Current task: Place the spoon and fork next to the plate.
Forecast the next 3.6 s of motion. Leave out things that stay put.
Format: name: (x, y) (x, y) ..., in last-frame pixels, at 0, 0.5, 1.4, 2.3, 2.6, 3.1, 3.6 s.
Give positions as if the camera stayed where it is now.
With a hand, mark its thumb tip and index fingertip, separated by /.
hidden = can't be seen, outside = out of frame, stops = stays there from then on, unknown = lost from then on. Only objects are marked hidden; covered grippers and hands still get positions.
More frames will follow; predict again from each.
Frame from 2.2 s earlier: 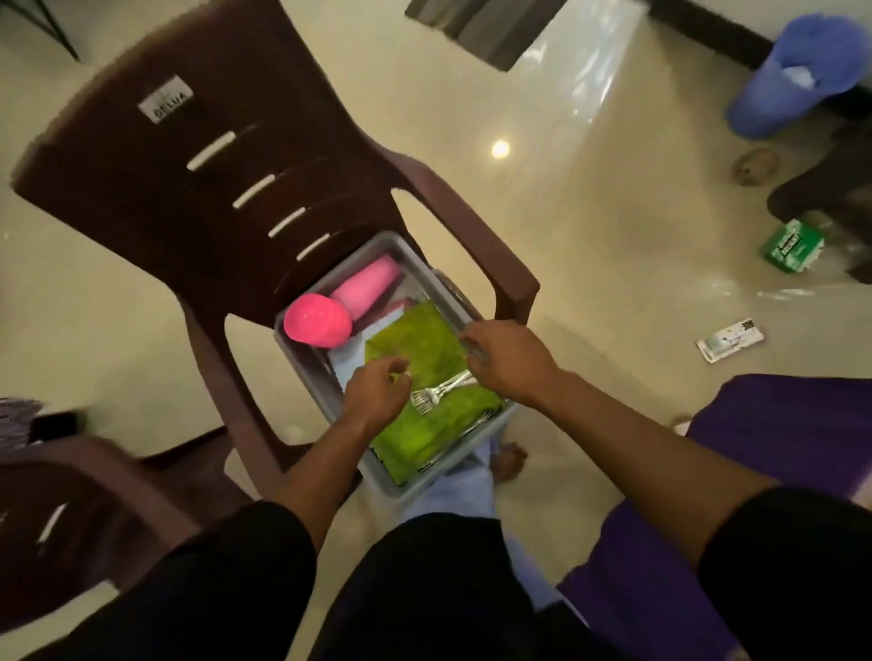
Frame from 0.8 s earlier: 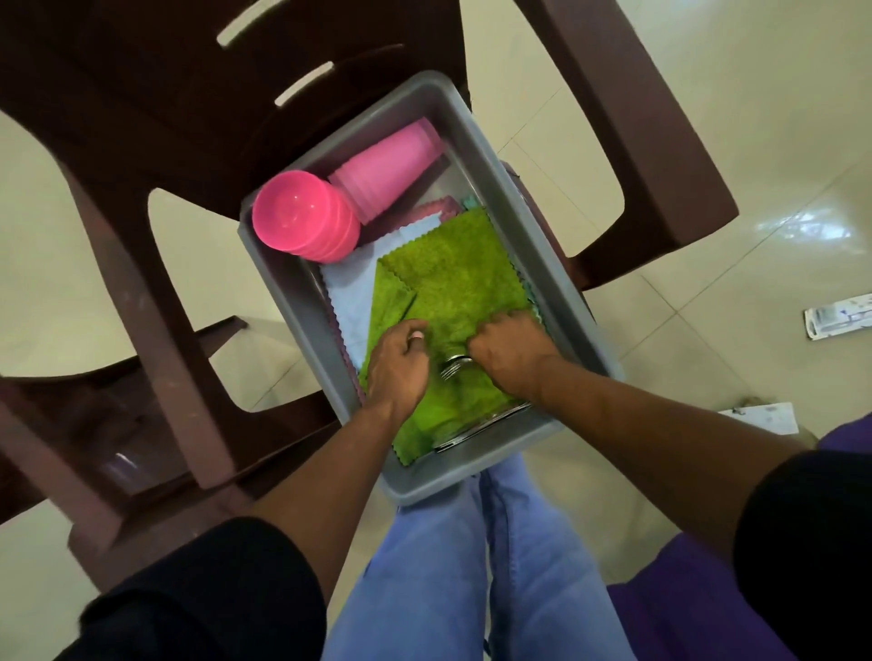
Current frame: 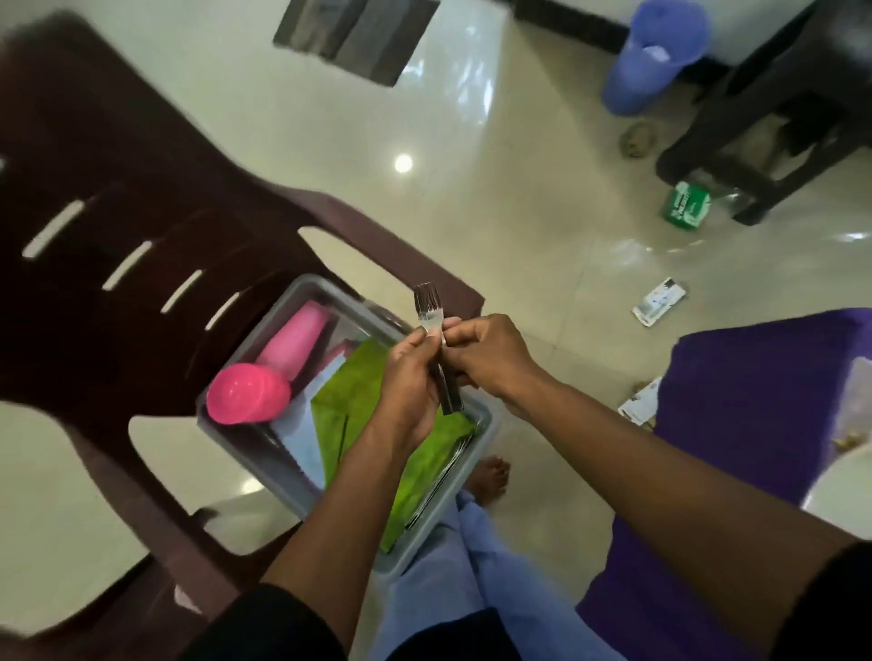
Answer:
steel fork: (437, 348) (746, 359) outside outside outside outside outside
steel fork: (437, 348) (713, 347) outside outside outside outside outside
left hand: (438, 337)/(458, 328) (737, 331)/(746, 343) outside outside outside outside outside
right hand: (431, 351)/(430, 346) (736, 363)/(736, 356) outside outside outside outside outside

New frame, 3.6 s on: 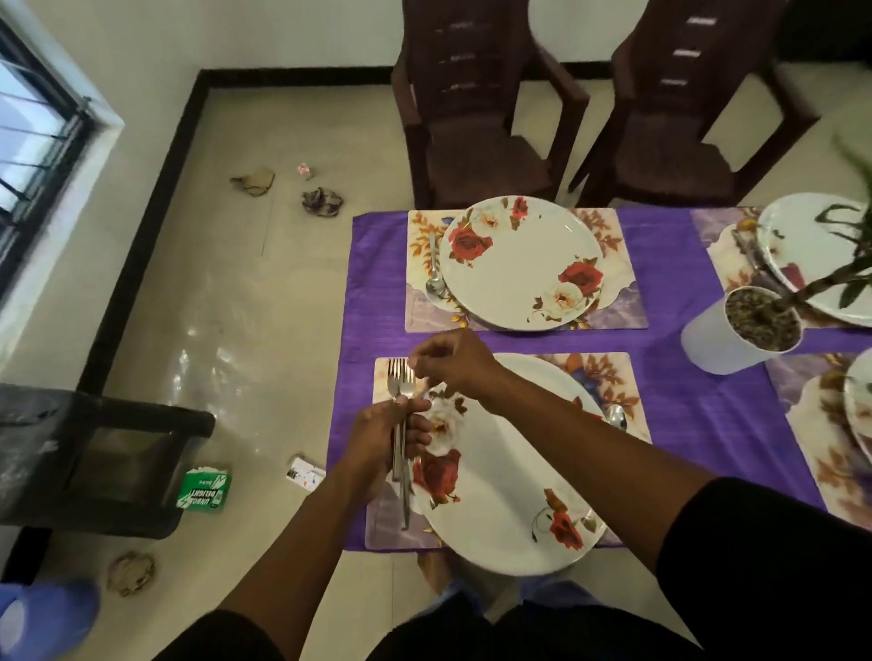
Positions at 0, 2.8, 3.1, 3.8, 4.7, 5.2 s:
steel fork: (398, 416) (558, 286) (576, 284) (659, 368) (847, 454) outside
left hand: (407, 398)/(429, 409) (567, 292)/(548, 291) (577, 299)/(579, 312) (671, 359)/(685, 385) (862, 463)/(856, 462) outside/(848, 442)

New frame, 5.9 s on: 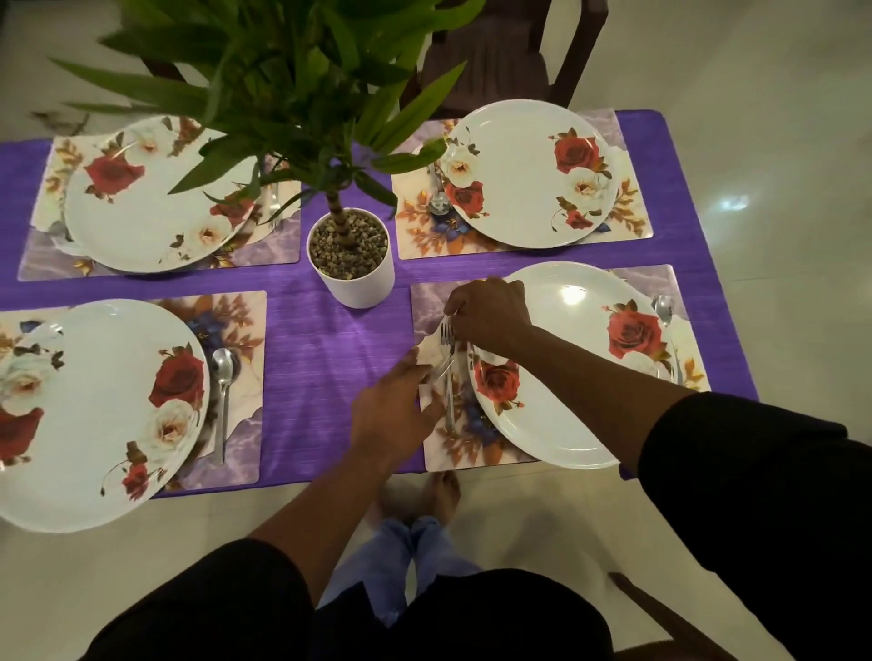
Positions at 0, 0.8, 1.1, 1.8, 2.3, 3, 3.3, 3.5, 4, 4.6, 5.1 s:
steel fork: (450, 375) (433, 392) stops
steel fork: (436, 376) (463, 317) (567, 239) (650, 156) (636, 152) (636, 152) (636, 152) (636, 152) (636, 152) (635, 151) (628, 150)
white plate with roses: (529, 174) (529, 174) (529, 174) (529, 174) (529, 174) (534, 171) (540, 172) (545, 167) stops
left hand: (443, 396)/(435, 367) (454, 319)/(451, 302) (484, 289)/(471, 243) (561, 239)/(537, 204) (539, 239)/(523, 209) (522, 232)/(486, 206) (521, 232)/(485, 210) (521, 230)/(487, 207) (485, 217)/(460, 201) (455, 204)/(431, 203) (445, 194)/(428, 201)
right hand: (456, 315)/(449, 314) (502, 299)/(504, 304) (620, 273)/(621, 275) (645, 197)/(638, 198) (640, 186)/(638, 198) (591, 229)/(605, 204) (594, 221)/(609, 201) (595, 219)/(611, 199) (597, 204)/(618, 186) (618, 182)/(631, 172) (616, 183)/(623, 173)

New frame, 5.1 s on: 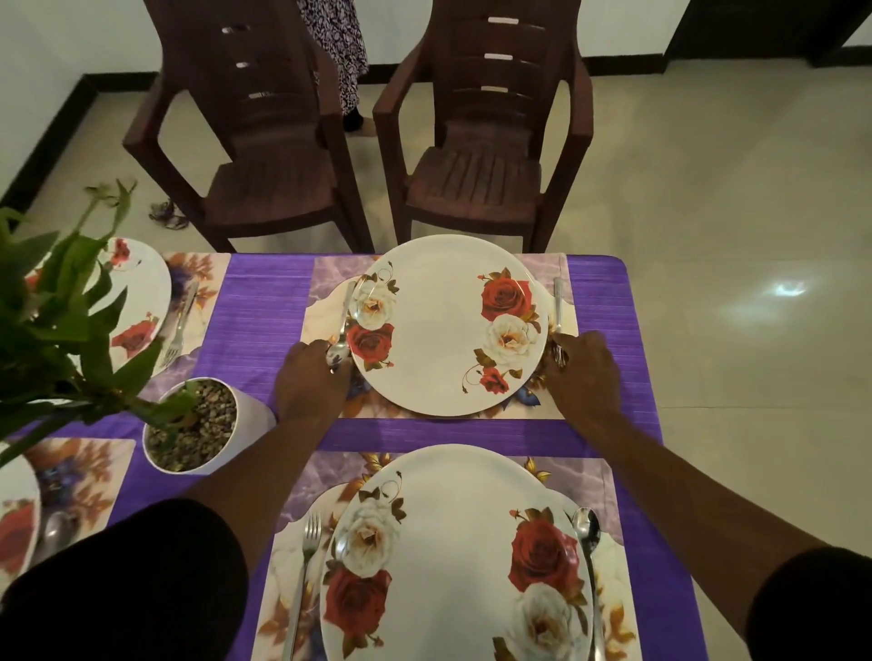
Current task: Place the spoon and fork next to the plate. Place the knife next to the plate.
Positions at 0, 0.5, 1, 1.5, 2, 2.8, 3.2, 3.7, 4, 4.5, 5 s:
left hand: (345, 356)/(329, 359) (343, 351)/(326, 360) (340, 347)/(320, 361) (345, 345)/(322, 364) (355, 406)/(324, 383) (175, 648)/(189, 628) outside outside outside outside outside
right hand: (546, 353)/(559, 339) (542, 355)/(556, 339) (542, 355)/(554, 340) (543, 356)/(555, 342) (555, 406)/(570, 387) (240, 598)/(239, 584) outside outside outside outside outside

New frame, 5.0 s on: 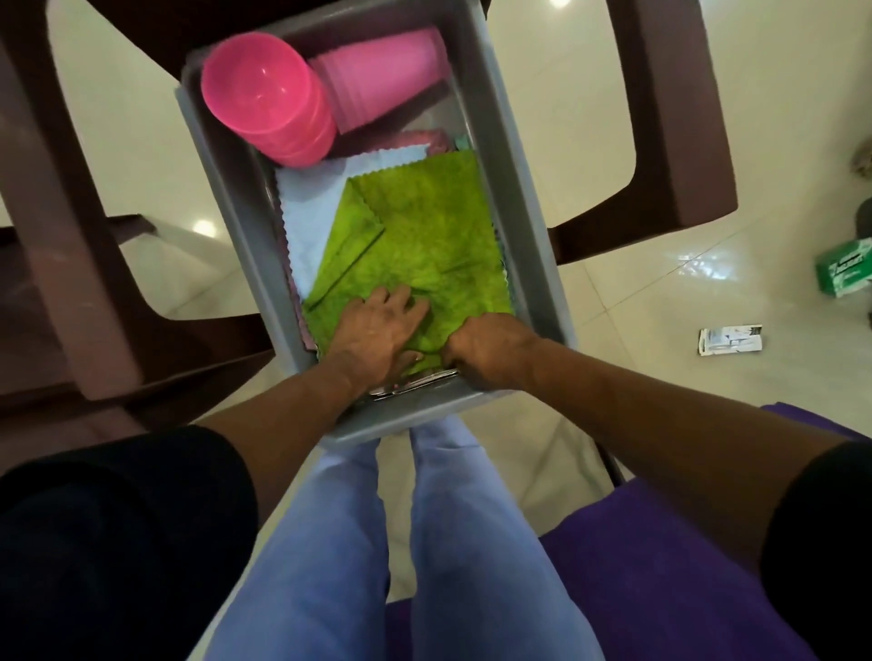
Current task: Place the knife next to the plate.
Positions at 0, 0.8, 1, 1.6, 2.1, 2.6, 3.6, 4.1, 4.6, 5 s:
green cloth: (413, 259) (413, 258) (412, 258) (410, 255) (410, 258) (407, 257) (432, 437) stops
steel table knife: (416, 382) (390, 365) (389, 363) (391, 360) (392, 366) (400, 368) hidden hidden hidden hidden
bunch of steel table knives: (416, 382) (400, 366) (400, 364) (402, 362) (403, 367) (410, 368) (567, 250) (863, 556) outside outside
left hand: (420, 357)/(419, 308) (398, 321)/(405, 301) (397, 320)/(405, 301) (397, 315)/(404, 296) (394, 316)/(402, 297) (393, 320)/(398, 303) (669, 211)/(683, 224) outside outside outside
right hand: (463, 363)/(449, 359) (432, 348)/(424, 345) (431, 351)/(428, 355) (431, 346)/(427, 351) (427, 345)/(426, 351) (430, 352)/(433, 358) (589, 259)/(578, 289) outside outside outside

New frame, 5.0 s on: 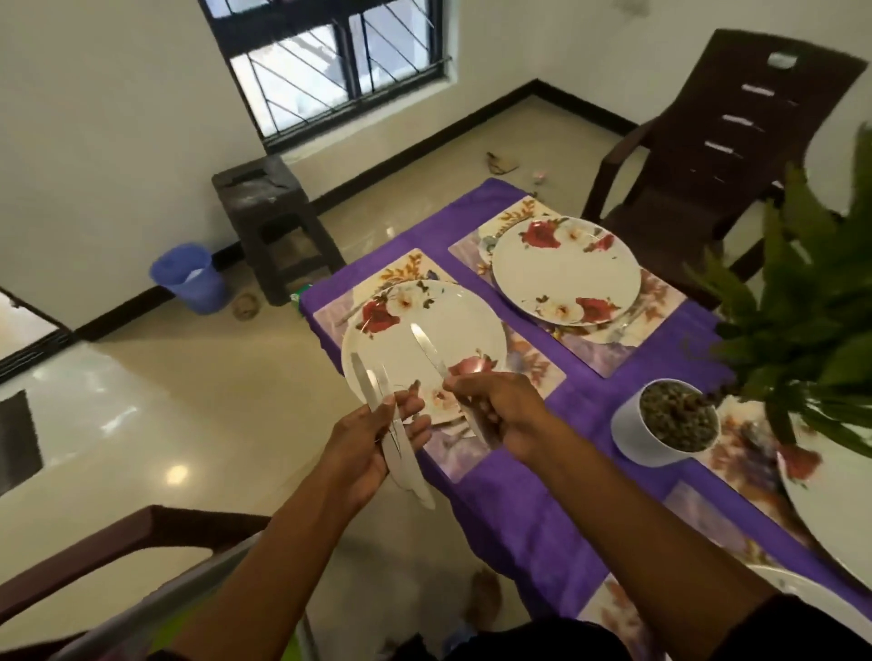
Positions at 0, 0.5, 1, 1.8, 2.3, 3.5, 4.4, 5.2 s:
steel table knife: (454, 386) (555, 402) (521, 421) (510, 430) (508, 435) (510, 430) (502, 428) hidden
bunch of steel table knives: (394, 433) (475, 399) (468, 383) (483, 372) (483, 376) (480, 372) (494, 384) (622, 540)
left hand: (396, 402)/(406, 401) (487, 375)/(501, 380) (484, 377)/(486, 391) (499, 397)/(485, 384) (499, 403)/(480, 389) (492, 395)/(477, 387) (513, 377)/(516, 397) (653, 536)/(655, 575)
right hand: (447, 388)/(461, 401) (548, 397)/(552, 385) (515, 425)/(526, 420) (508, 432)/(524, 428) (511, 438)/(523, 430) (511, 435)/(524, 431) (540, 419)/(534, 417) (705, 536)/(676, 546)

